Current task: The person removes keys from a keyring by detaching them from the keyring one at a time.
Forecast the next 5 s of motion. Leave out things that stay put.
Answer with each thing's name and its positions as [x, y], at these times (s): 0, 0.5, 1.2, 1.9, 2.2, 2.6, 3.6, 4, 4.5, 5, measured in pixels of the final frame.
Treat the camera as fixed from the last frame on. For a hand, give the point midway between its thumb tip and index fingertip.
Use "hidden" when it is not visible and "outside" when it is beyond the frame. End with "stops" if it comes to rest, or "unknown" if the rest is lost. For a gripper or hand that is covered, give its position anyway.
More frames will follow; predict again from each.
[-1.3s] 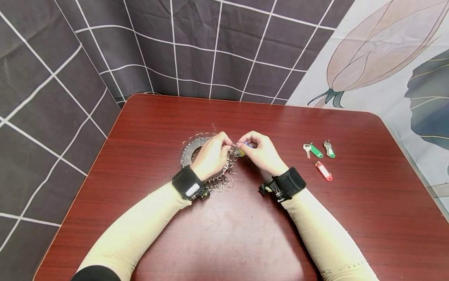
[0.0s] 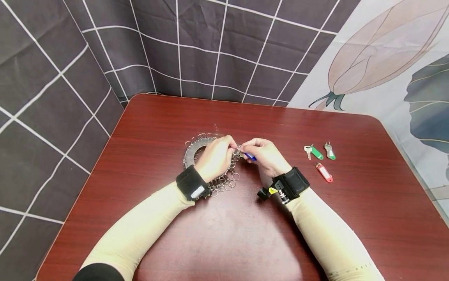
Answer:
blue key tag: [250, 157] [252, 158] [261, 157] [301, 166] [302, 168] [302, 168] hidden hidden hidden [303, 167]
yellow key tag: [246, 151] [246, 151] [246, 151] [246, 151] [246, 151] [246, 151] [250, 152] [252, 157] [253, 159] [245, 158]
left hand: [237, 148] [236, 149] [239, 148] [239, 149] [238, 149] [237, 145] [239, 152] [236, 156] [234, 158] [233, 153]
right hand: [243, 148] [244, 147] [254, 145] [302, 158] [304, 161] [302, 159] [245, 154] [244, 156] [247, 156] [239, 161]

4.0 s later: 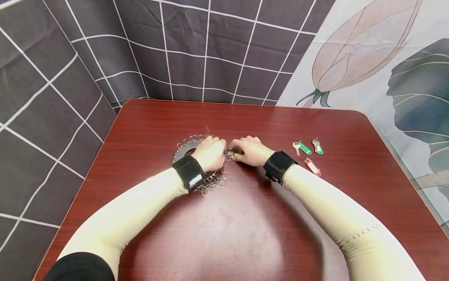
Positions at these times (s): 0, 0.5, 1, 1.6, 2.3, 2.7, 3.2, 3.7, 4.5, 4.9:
left hand: [225, 155] [224, 157] [222, 152] [221, 153] [227, 155] [225, 151] [222, 148] [224, 145] [225, 151] [223, 147]
right hand: [234, 155] [236, 155] [229, 160] [241, 161] [236, 152] [234, 151] stops

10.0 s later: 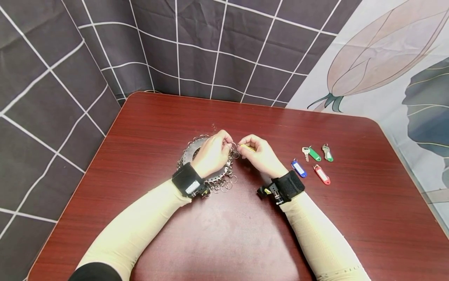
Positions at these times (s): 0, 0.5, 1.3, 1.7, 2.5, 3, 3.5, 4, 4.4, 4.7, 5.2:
left hand: [233, 143] [237, 148] [233, 150] [232, 146] [236, 151] [234, 149] [234, 148] [234, 147] [237, 149] [237, 152] [235, 147]

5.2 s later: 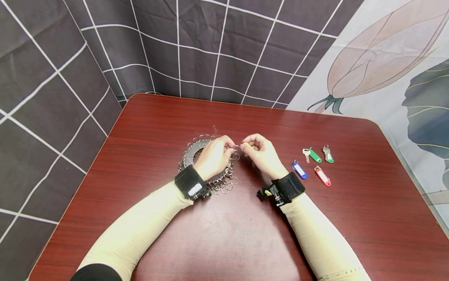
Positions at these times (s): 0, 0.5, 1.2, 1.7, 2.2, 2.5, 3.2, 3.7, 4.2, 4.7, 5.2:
yellow key tag: [249, 144] [248, 148] [248, 144] [249, 145] [248, 149] [248, 149] hidden hidden [249, 160] [254, 156] [268, 161]
right hand: [245, 145] [244, 148] [245, 145] [246, 144] [243, 149] [243, 148] [245, 145] [242, 147] [243, 149] [250, 145] [263, 152]

